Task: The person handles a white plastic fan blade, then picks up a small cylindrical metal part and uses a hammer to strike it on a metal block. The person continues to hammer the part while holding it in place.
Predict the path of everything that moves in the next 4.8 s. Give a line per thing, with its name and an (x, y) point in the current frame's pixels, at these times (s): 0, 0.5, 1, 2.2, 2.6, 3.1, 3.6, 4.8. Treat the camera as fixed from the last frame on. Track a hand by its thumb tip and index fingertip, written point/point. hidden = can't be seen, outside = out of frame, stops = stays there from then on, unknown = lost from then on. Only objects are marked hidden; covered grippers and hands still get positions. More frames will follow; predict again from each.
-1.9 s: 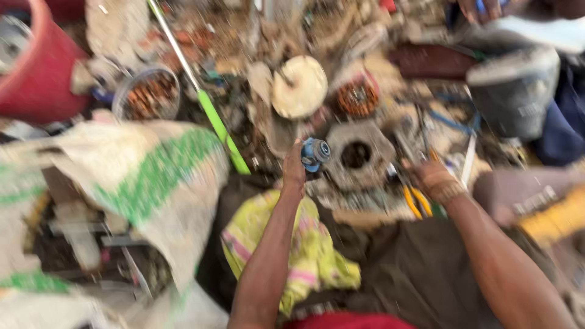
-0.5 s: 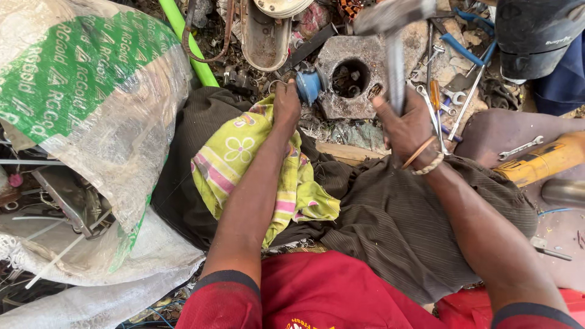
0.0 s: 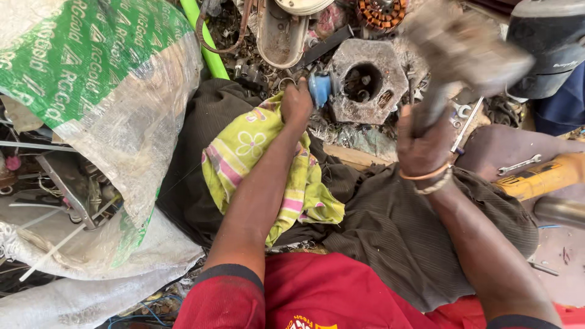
metal hammer: (452, 73) (452, 79) (462, 74) (371, 89) (358, 89) (359, 93) (357, 88) (362, 88)
left hand: (301, 79)/(299, 93) (305, 82)/(300, 95) (305, 79)/(299, 92) (305, 72)/(302, 79) (303, 76)/(298, 87) (304, 77)/(299, 87) (304, 75)/(298, 83) (301, 73)/(297, 76)
right hand: (401, 111)/(413, 109) (390, 116)/(397, 120) (406, 115)/(424, 98) (378, 122)/(393, 121) (374, 119)/(387, 120) (371, 124)/(379, 115) (366, 131)/(372, 118) (366, 114)/(374, 114)

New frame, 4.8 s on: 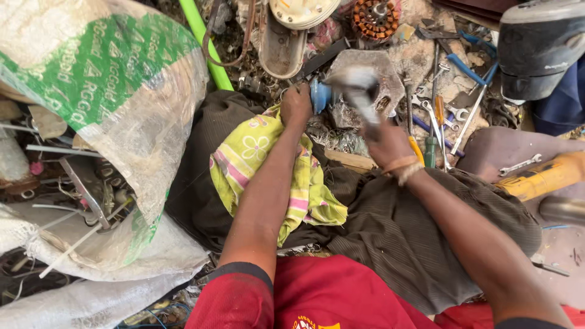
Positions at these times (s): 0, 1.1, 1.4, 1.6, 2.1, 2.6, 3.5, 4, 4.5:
blue cylindrical metal part: (320, 95) (319, 91) (322, 107) (321, 94) (319, 96) (317, 94) (318, 97) stops
metal hammer: (360, 95) (370, 86) (499, 70) (369, 86) (370, 92) (372, 89) (356, 81) (361, 88) (394, 80)
left hand: (302, 83)/(298, 87) (302, 81)/(299, 94) (305, 89)/(298, 90) (304, 84)/(301, 88) (301, 83)/(299, 92) (298, 82)/(298, 92) (321, 114)/(299, 98) (320, 117)/(303, 97) (321, 120)/(303, 99)
right hand: (365, 119)/(373, 118) (377, 127)/(386, 117) (416, 110)/(431, 107) (371, 124)/(384, 125) (373, 132)/(386, 124) (376, 127)/(388, 121) (360, 122)/(373, 122) (369, 122)/(381, 112) (378, 110)/(381, 106)

